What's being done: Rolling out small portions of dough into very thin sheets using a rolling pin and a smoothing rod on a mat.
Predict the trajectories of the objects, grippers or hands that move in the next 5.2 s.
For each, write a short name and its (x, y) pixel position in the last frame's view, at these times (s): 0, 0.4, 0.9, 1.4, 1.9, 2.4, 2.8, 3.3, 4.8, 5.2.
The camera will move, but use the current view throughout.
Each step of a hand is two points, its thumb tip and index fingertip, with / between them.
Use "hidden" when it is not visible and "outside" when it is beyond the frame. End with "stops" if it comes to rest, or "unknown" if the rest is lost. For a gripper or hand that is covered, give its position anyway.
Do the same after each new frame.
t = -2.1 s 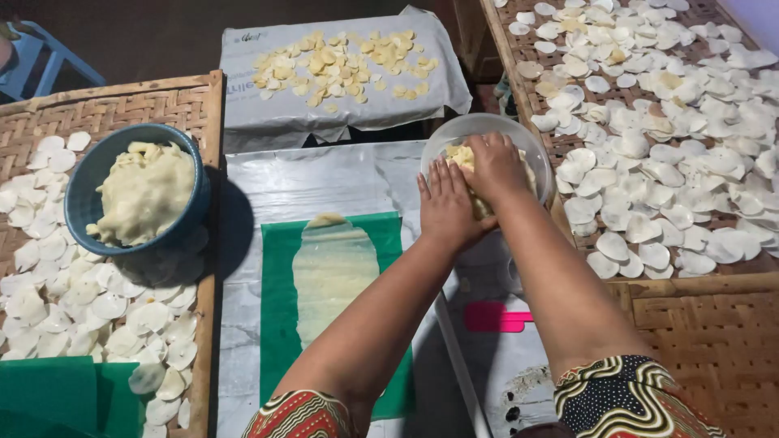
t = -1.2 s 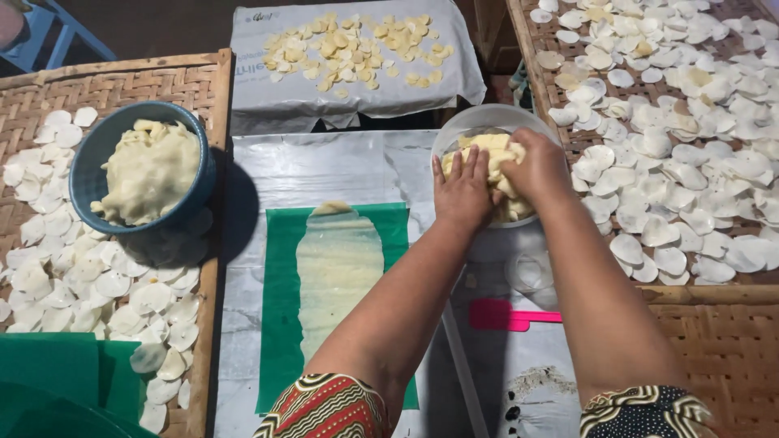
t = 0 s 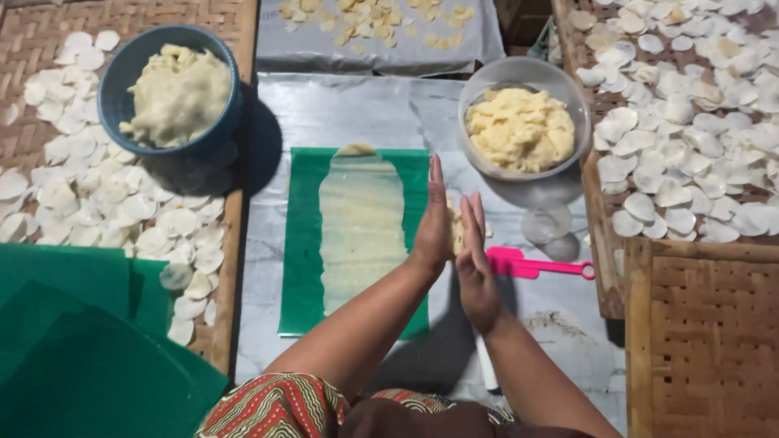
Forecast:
white rolling pin: (481, 341) (481, 341) (471, 282) (499, 281) (423, 282) (418, 292) (416, 292) (412, 300) (407, 324) (409, 337)
portion of yellow dough: (455, 229) (396, 280) (404, 283) (411, 285) (407, 274) (407, 275) (407, 274) (407, 276) (405, 283) (404, 287)
left hand: (432, 182)/(436, 155) (377, 253)/(386, 226) (427, 244)/(409, 250) (414, 231)/(401, 201) (393, 238)/(376, 202) (389, 266)/(373, 227) (386, 245)/(372, 211) (382, 267)/(371, 233) (370, 289)/(362, 252) (365, 314)/(353, 277)
right hand: (462, 243)/(468, 198) (405, 282)/(402, 248) (472, 313)/(487, 294) (500, 302)/(510, 285) (423, 272)/(449, 236) (430, 279)/(459, 247) (428, 289)/(446, 281) (435, 292)/(456, 260) (439, 306)/(457, 277) (436, 330)/(457, 295)

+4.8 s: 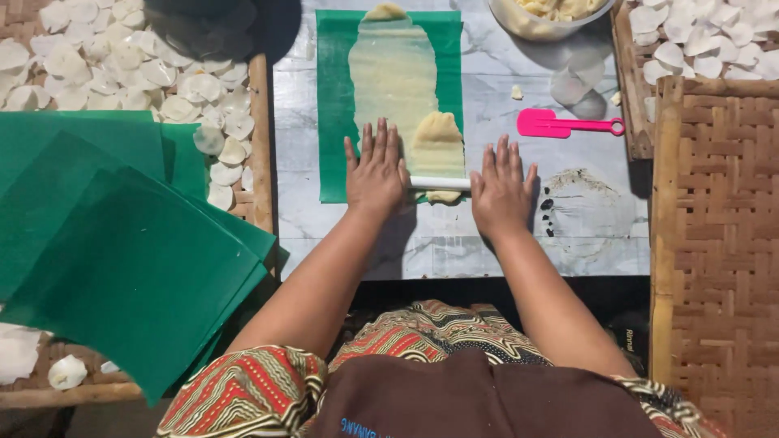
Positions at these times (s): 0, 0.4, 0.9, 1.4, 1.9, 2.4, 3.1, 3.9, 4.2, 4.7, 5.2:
white rolling pin: (446, 184) (446, 193) (440, 164) (439, 162) (443, 149) (442, 148) (445, 163) (457, 184) (446, 135) (439, 125) (433, 100)
left hand: (403, 162)/(392, 128) (400, 184)/(386, 151) (394, 118)/(372, 88) (404, 149)/(388, 117) (400, 117)/(385, 79) (403, 115)/(384, 85) (401, 104)/(382, 71) (364, 150)/(353, 120) (339, 115)/(321, 84) (398, 107)/(389, 75) (396, 51)/(377, 17)
right hand: (472, 174)/(488, 146) (470, 196)/(489, 162) (465, 127)/(481, 97) (467, 153)/(493, 120) (470, 132)/(485, 150) (474, 124)/(486, 91) (481, 120)/(503, 91) (500, 197)/(493, 181) (492, 145)/(474, 125) (464, 119)/(470, 93) (455, 71)/(464, 37)

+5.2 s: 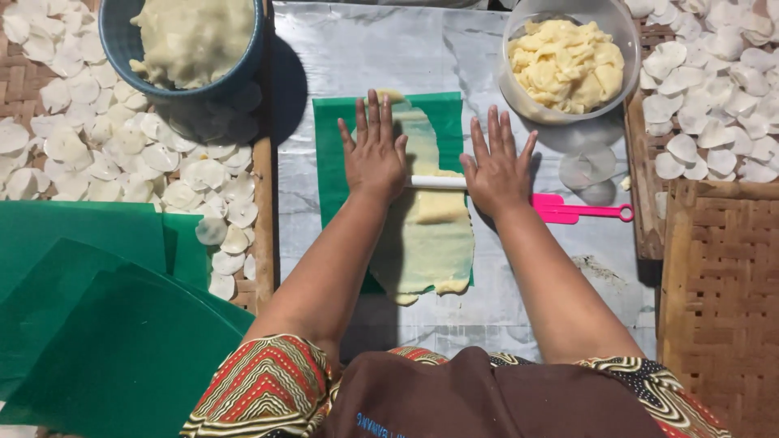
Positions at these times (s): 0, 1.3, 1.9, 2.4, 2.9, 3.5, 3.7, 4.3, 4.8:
white rolling pin: (441, 183) (446, 208) (453, 216) (447, 222) (447, 223) (447, 228) (445, 218) stops
portion of yellow dough: (441, 224) (442, 233) (443, 240) stops
left hand: (404, 135)/(385, 99) (409, 175)/(389, 139) (414, 191)/(398, 156) (406, 187)/(392, 151) (408, 191)/(390, 152) (405, 206)/(390, 172) (403, 179)/(386, 145) (409, 186)/(397, 152) (410, 197)/(401, 162)
right hand: (463, 156)/(474, 120) (473, 183)/(493, 150) (476, 198)/(493, 210) (478, 193)/(491, 162) (474, 195)/(495, 175) (484, 212)/(496, 215) (478, 188)/(495, 159) (468, 208)/(485, 211) (458, 225)/(468, 212)

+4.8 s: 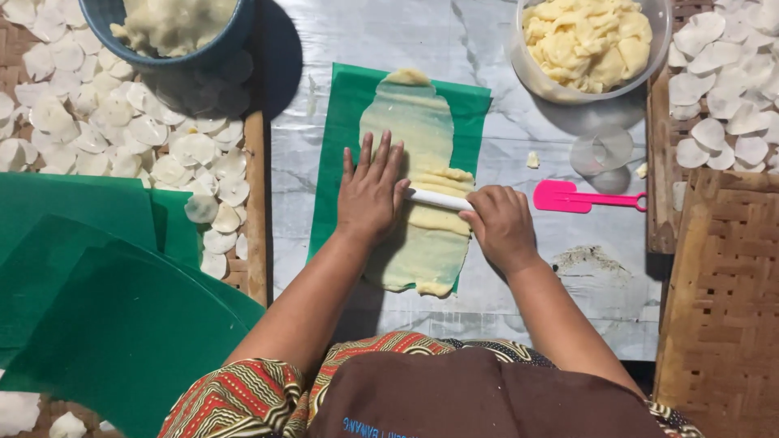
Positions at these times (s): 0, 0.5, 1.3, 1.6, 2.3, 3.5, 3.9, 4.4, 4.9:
white rolling pin: (443, 201) (445, 195) (435, 173) (437, 160) (438, 205) (430, 133) (436, 158) (438, 196) (435, 187)
portion of yellow dough: (438, 226) (440, 227) (420, 227) (422, 217) (433, 220) (430, 189) (427, 192) (429, 188) (431, 196)
green plastic mat with thin dough sheet: (396, 175) (393, 179) (383, 183) (383, 184) (383, 182) (383, 154) stops
left hand: (409, 181)/(400, 143) (408, 175)/(402, 140) (410, 250)/(376, 216) (414, 255)/(374, 216) (400, 203)/(384, 165) (396, 114)/(378, 80) (382, 180)/(355, 137) (395, 167)/(386, 128) (397, 151)/(379, 110)
right hand: (457, 212)/(469, 199) (462, 208)/(476, 199) (398, 164)/(401, 134) (397, 131)/(413, 89) (465, 207)/(492, 171) (451, 125)/(475, 92) (472, 177)/(466, 154) (472, 205)/(454, 188) (462, 174)/(483, 142)

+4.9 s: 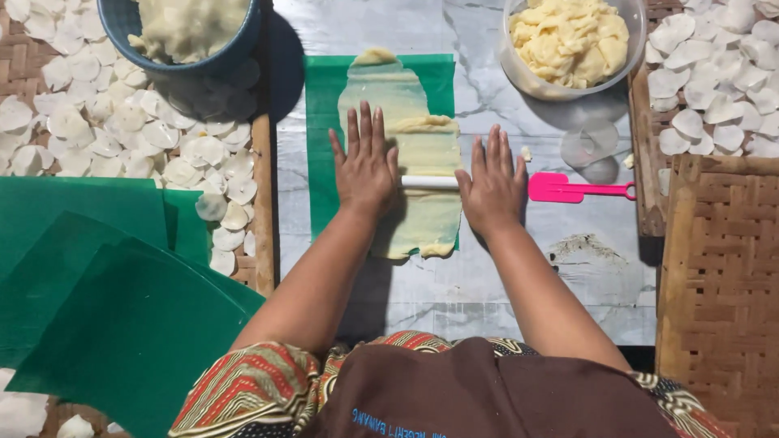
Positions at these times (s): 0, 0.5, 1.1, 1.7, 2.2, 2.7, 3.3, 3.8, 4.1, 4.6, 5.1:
white rolling pin: (433, 183) (430, 195) (435, 214) (434, 245) (437, 231) (427, 189) (429, 182) (431, 171) (436, 167) (427, 193) (427, 167)
portion of yellow dough: (430, 191) (427, 183) (429, 184) (429, 188) (426, 192) (426, 197) (409, 170) (400, 187) (430, 189) (426, 181) (428, 191)
left hand: (395, 149)/(378, 111) (390, 143)/(368, 110) (391, 169)/(363, 128) (395, 239)/(378, 206) (392, 229)/(384, 197) (388, 153)/(368, 121) (435, 257)/(431, 231) (426, 250)/(433, 216) (387, 162)/(388, 142) (389, 183)/(372, 151) (386, 121)/(366, 84)
right hand: (458, 169)/(477, 139) (465, 148)/(481, 119) (469, 171)/(487, 140) (466, 243)/(482, 207) (481, 237)/(471, 222) (446, 166)/(463, 135) (402, 174)/(415, 137) (405, 148)/(419, 110) (464, 113)/(477, 82) (453, 189)/(479, 154) (451, 130)/(471, 98)

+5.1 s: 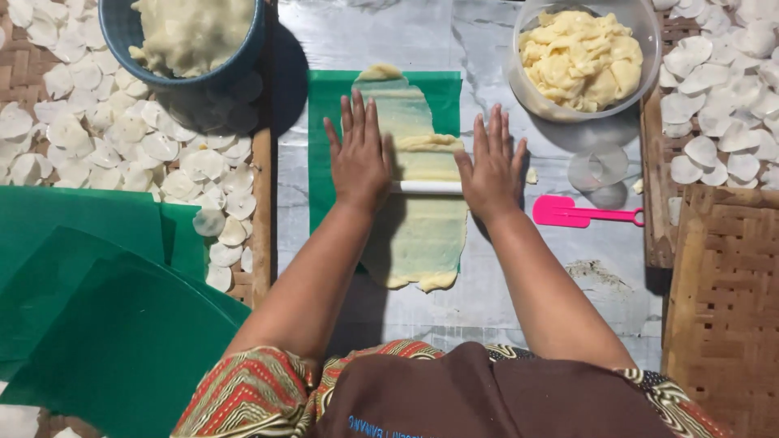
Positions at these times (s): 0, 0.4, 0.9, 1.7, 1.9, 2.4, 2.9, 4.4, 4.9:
white rolling pin: (430, 186) (426, 177) (429, 153) (433, 139) (430, 145) (432, 146) (433, 132) (431, 121) (426, 90)
portion of yellow dough: (430, 211) (427, 208) (429, 205) (434, 204) (429, 202) (430, 203) (428, 199) (424, 193) (432, 191)
left hand: (389, 137)/(370, 100) (395, 163)/(377, 133) (391, 104)/(374, 66) (403, 87)/(385, 51) (403, 105)/(382, 64) (391, 148)/(393, 123) (397, 136)/(389, 102) (393, 106)/(374, 67) (395, 41)/(369, 8)
right hand: (456, 150)/(478, 117) (448, 166)/(473, 137) (457, 122)/(463, 110) (450, 109)/(468, 77) (449, 129)/(470, 97) (463, 160)/(461, 143) (451, 146)/(475, 111) (434, 149)/(458, 109) (442, 68)/(459, 35)

